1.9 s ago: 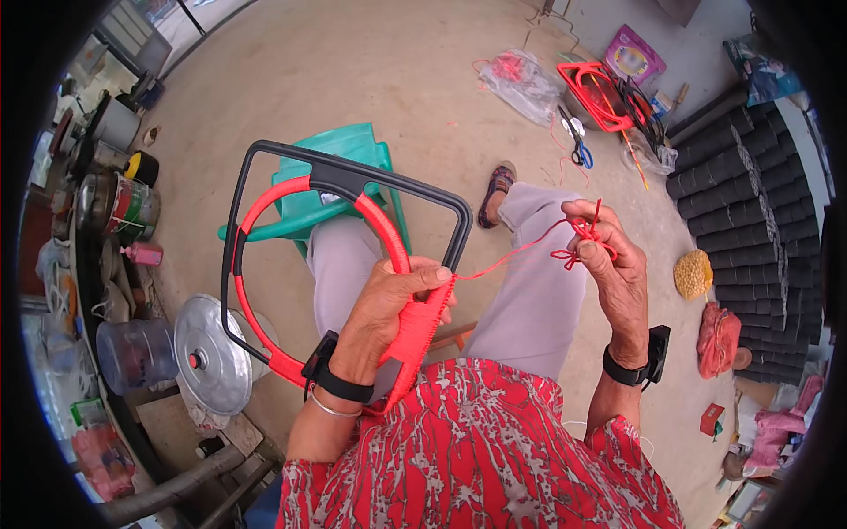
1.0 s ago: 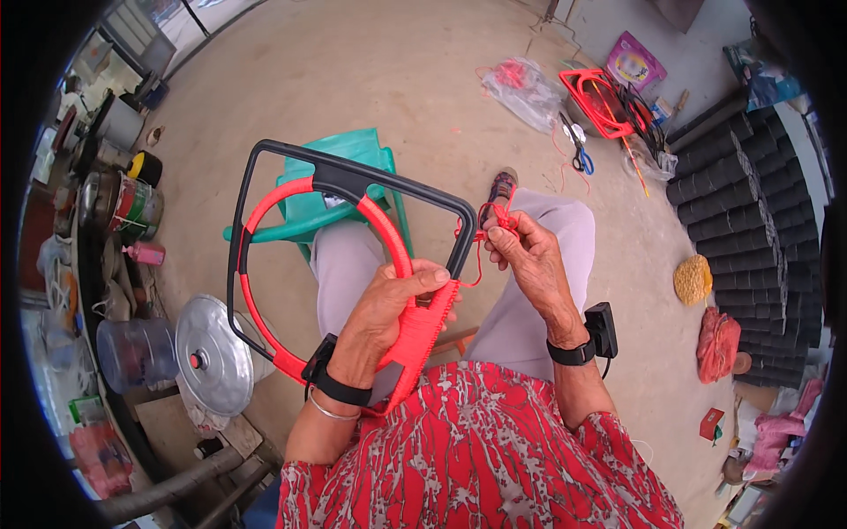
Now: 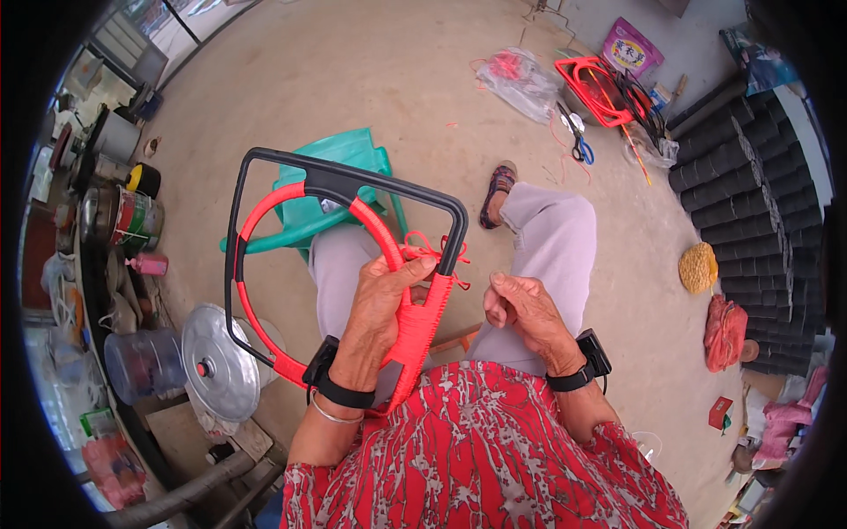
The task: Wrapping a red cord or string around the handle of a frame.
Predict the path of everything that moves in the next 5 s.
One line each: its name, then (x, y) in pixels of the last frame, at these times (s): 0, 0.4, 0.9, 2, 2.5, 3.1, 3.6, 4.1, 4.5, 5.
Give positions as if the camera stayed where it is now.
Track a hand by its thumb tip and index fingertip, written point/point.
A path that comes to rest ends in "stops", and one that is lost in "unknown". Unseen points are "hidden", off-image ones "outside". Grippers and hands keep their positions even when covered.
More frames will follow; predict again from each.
black frame with red-wrapped ring: (381, 235) (382, 236) (392, 232) (387, 238) (359, 244) (368, 244) (372, 242) (392, 240) (388, 235) (384, 236)
red cord bundle: (426, 253) (443, 253) (437, 252) (565, 274) (577, 251) (541, 266) (527, 252) (423, 250) (428, 253) (441, 253)
left hand: (432, 261)/(431, 257) (429, 259)/(429, 254) (433, 256)/(444, 252) (442, 300)/(447, 282) (418, 309)/(430, 285) (427, 281)/(425, 278) (433, 276)/(431, 270) (441, 269)/(445, 263) (433, 252)/(438, 260) (431, 254)/(437, 263)
right hand: (496, 279)/(485, 303) (499, 267)/(484, 260) (459, 271)/(456, 249) (568, 285)/(568, 296) (599, 260)/(578, 282) (560, 277)/(545, 295) (537, 263)/(532, 283) (456, 255)/(455, 253) (454, 258)/(456, 249) (463, 278)/(457, 273)

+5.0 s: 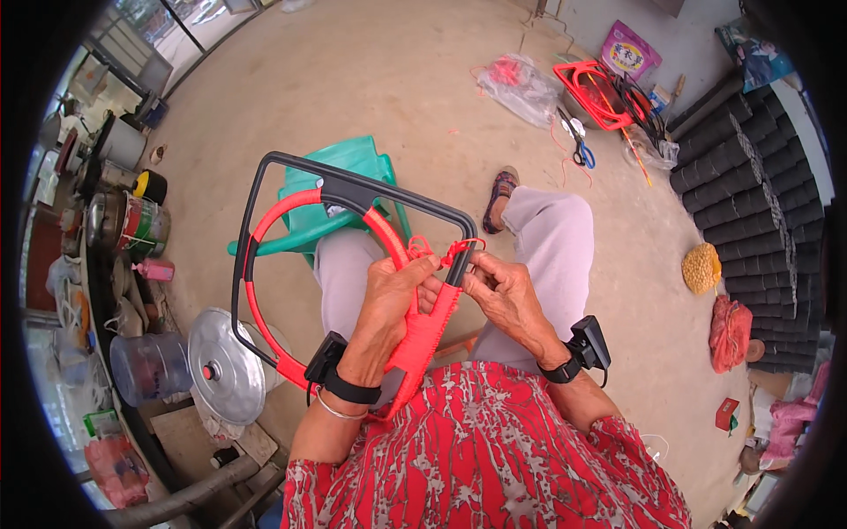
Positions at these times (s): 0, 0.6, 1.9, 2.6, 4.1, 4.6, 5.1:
black frame with red-wrapped ring: (388, 238) (392, 245) (379, 245) (376, 242) (355, 248) (374, 236) (374, 237)
red cord bundle: (443, 254) (466, 295) (510, 305) (555, 263) (527, 254) (478, 262) (475, 262)
left hand: (433, 255)/(440, 264) (454, 302)/(459, 286) (441, 283)/(440, 286) (431, 272)/(434, 283) (405, 263)/(409, 267) (430, 277)/(423, 259) (456, 278)/(448, 268)
right hand: (465, 278)/(459, 274) (485, 306)/(476, 287) (523, 297)/(523, 316) (569, 264)/(570, 255) (552, 263)/(544, 259) (509, 264)/(500, 270) (506, 266)/(494, 266)

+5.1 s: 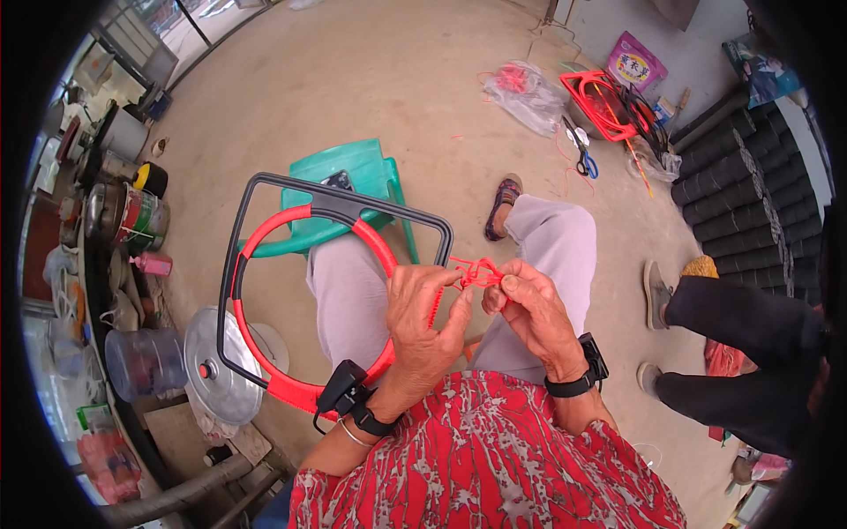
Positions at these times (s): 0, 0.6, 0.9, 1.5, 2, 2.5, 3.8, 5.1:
red cord bundle: (479, 274) (481, 284) (485, 281) (471, 292) (473, 292) (470, 293) (461, 285) (489, 344)
left hand: (459, 289)/(452, 279) (466, 297)/(470, 293) (463, 293)/(464, 290) (465, 294)/(464, 289) (465, 302)/(466, 298) (460, 300)/(461, 297) (452, 301)/(451, 300) (487, 353)/(485, 354)
right hand: (509, 278)/(497, 278) (505, 280)/(492, 275) (554, 260)/(551, 246) (484, 301)/(488, 294) (479, 304)/(482, 300) (490, 289)/(481, 289) (482, 291)/(486, 286) (499, 337)/(491, 323)

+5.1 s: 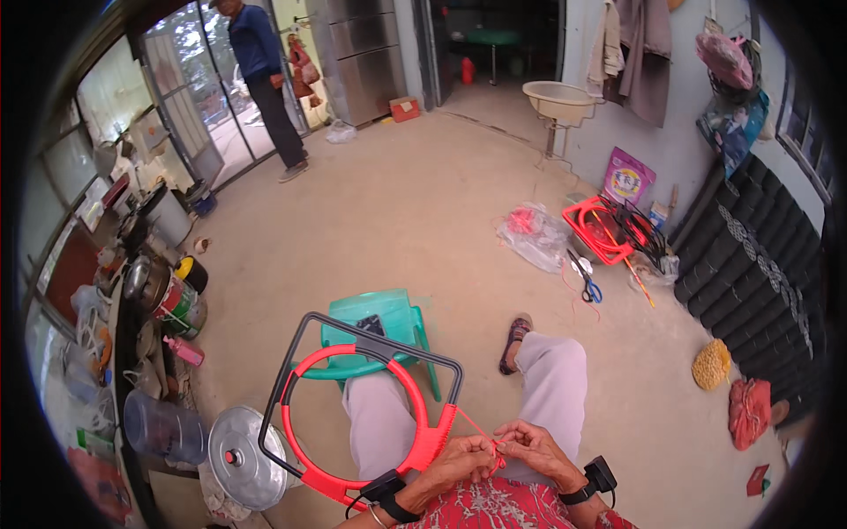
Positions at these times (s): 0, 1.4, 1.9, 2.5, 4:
red cord bundle: (495, 452) (501, 429) (501, 426) (503, 422) (495, 425)
left hand: (493, 459)/(492, 460) (481, 423)/(482, 424) (482, 422)/(482, 420) (483, 424)/(483, 422) (476, 417)/(476, 420)
right hand: (502, 446)/(497, 436) (508, 434)/(504, 427) (524, 423)/(517, 407) (510, 423)/(502, 424) (517, 426)/(510, 424)

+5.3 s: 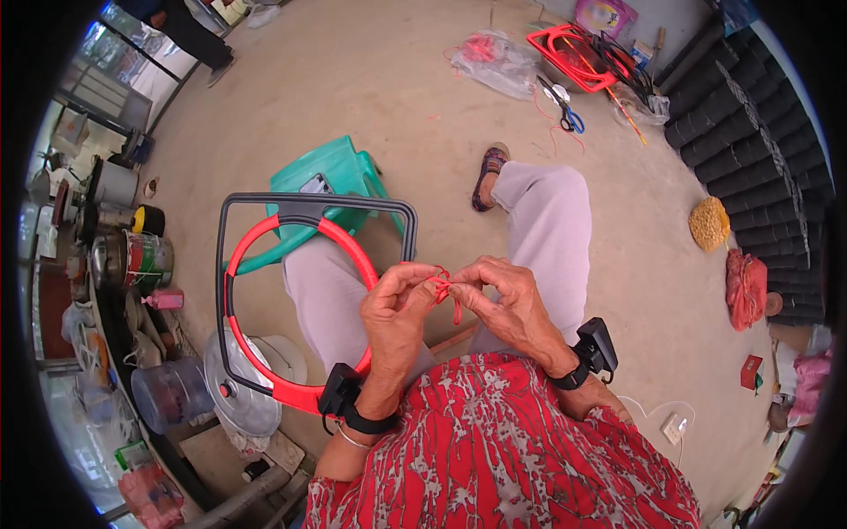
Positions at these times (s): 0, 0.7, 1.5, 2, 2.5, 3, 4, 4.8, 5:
red cord bundle: (443, 288) (450, 284) (444, 279) (445, 278) (449, 278) (463, 272) stops
left hand: (436, 283)/(434, 272) (443, 280)/(442, 278) (416, 266)/(417, 258) (416, 271)/(412, 262) (421, 278)/(417, 268) (425, 271)/(428, 272) (423, 268)/(428, 266) (438, 288)/(439, 272) (442, 294)/(441, 277)
right hand: (455, 294)/(457, 284) (470, 260)/(459, 263) (478, 288)/(466, 281) (480, 279)/(470, 278) (481, 271)/(469, 267) (496, 262)/(483, 265) (493, 265)/(480, 266) (489, 265)/(474, 266) (491, 263)/(461, 258)

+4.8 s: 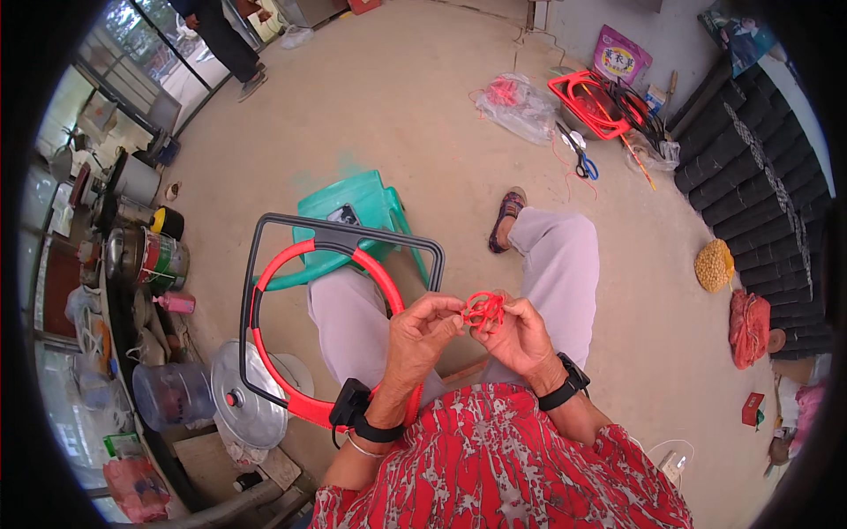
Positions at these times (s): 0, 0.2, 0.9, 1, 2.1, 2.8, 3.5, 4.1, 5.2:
red cord bundle: (483, 309) (483, 313) (458, 306) (464, 312) (458, 322) (463, 338) (466, 322) (470, 312) (472, 305)
left hand: (461, 320)/(463, 306) (465, 326)/(465, 311) (443, 306)/(442, 305) (450, 308)/(450, 306) (451, 315)/(454, 310) (460, 313)/(463, 310) (343, 290)/(333, 267) (275, 247)/(268, 215) (458, 303)/(454, 289)
right hand: (507, 303)/(494, 303) (509, 301)/(483, 295) (482, 305)/(473, 303) (483, 312)/(476, 311) (459, 322)/(452, 330) (470, 322)/(461, 326) (472, 324)/(459, 311) (486, 313)/(470, 308) (492, 297)/(483, 304)

